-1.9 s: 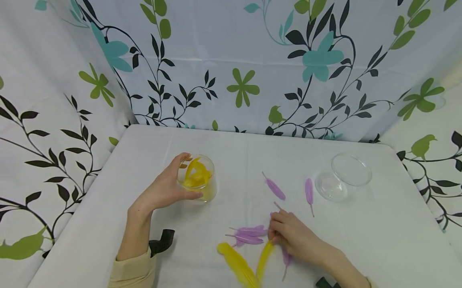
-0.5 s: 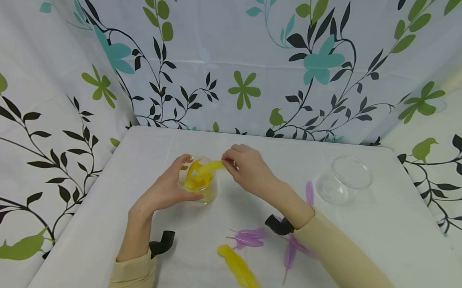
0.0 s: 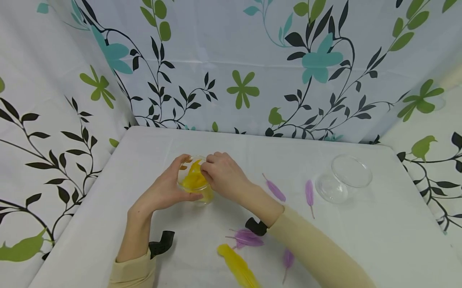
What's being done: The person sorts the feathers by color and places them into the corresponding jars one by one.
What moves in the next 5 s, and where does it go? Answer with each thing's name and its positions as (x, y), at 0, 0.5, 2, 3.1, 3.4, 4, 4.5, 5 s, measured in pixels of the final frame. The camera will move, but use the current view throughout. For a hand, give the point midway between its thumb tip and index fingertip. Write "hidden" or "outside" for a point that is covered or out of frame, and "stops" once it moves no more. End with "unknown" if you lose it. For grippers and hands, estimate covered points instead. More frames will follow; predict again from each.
broad yellow feather: (238, 266) (238, 266) (236, 273) (228, 185) (211, 168) (196, 176) (192, 181) (200, 172)
right hand: (199, 173) (205, 164) (240, 269) (233, 186) (220, 166) (199, 172) (189, 174) (223, 160)

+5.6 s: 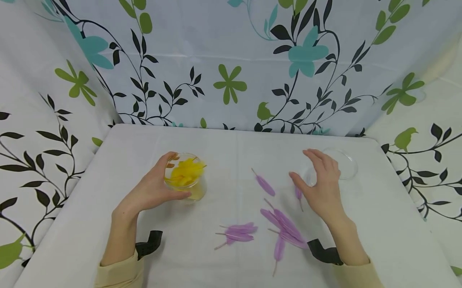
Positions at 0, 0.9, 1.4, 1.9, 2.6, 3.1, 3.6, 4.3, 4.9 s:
small purple feather: (265, 185) (265, 185) (265, 185) (265, 185) (268, 179) (295, 160) (324, 173) (310, 190) (310, 190)
left hand: (181, 172) (184, 167) (242, 179) (256, 174) (252, 176) (277, 163) (312, 166) (298, 165) (265, 201)
right hand: (293, 164) (330, 166) (324, 170) stops

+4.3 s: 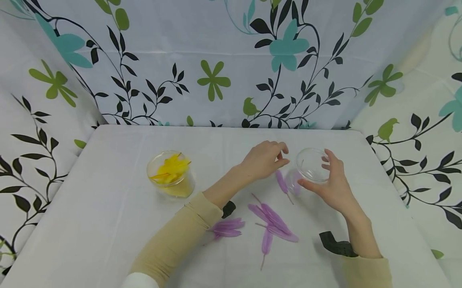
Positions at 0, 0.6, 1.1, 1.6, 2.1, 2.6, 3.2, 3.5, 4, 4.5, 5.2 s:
large purple feather: (274, 218) (274, 218) (276, 214) (281, 174) (308, 155) (313, 168) (302, 177) stops
purple feather: (230, 224) (230, 224) (230, 224) (230, 224) (230, 224) (230, 224) (230, 224) (230, 224) (230, 224) (230, 222) (236, 204)
purple feather: (228, 233) (228, 233) (228, 233) (228, 233) (228, 233) (228, 233) (228, 233) (228, 233) (228, 233) (229, 225) (235, 206)
left hand: (282, 160) (252, 197) (249, 198) (250, 170) (279, 155) (293, 161) (289, 162) (262, 176) (214, 220) (208, 225) (217, 207)

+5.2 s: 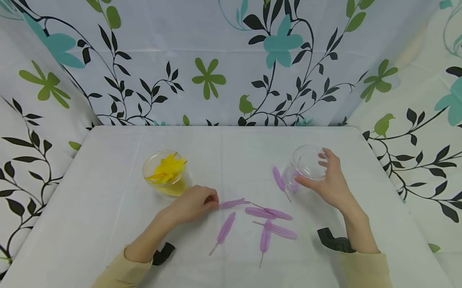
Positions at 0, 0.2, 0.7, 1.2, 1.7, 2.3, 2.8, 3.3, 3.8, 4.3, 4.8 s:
purple feather: (233, 202) (237, 196) (278, 161) (305, 157) (307, 169) (299, 177) hidden hidden hidden hidden hidden
purple feather: (230, 205) (234, 208) (234, 208) (234, 208) (234, 208) (234, 208) (234, 208) (231, 207) (238, 191) (276, 160) (303, 157)
left hand: (213, 206) (216, 201) (254, 167) (284, 158) (292, 159) (256, 172) (214, 205) (210, 212) (219, 201) (256, 168) (284, 159)

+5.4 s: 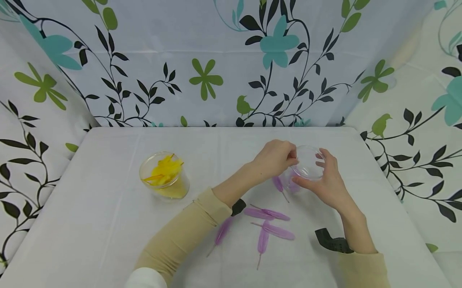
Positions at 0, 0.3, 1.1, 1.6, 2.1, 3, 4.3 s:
purple feather: (301, 170) (296, 177) hidden hidden hidden hidden hidden
purple feather: (223, 231) (223, 231) (223, 231) (224, 229) (225, 226) (285, 157) (310, 161)
left hand: (291, 162) (284, 161) (215, 225) (209, 246) (207, 241) (265, 164) (289, 162)

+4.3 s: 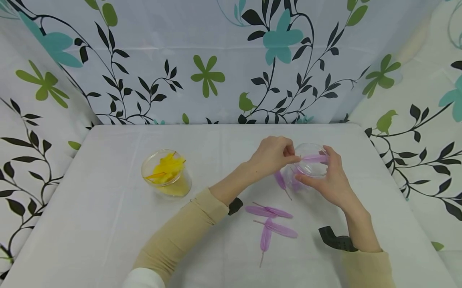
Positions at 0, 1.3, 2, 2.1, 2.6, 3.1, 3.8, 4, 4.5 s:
purple feather: (314, 159) (304, 172) (304, 172) (304, 172) (304, 172) hidden hidden hidden hidden
purple feather: (260, 211) (260, 212) (261, 209) (261, 204) (272, 159) (299, 154) (303, 170) stops
left hand: (292, 160) (245, 207) (243, 206) (244, 202) (252, 164) (282, 154) (289, 162) (279, 167) (249, 197)

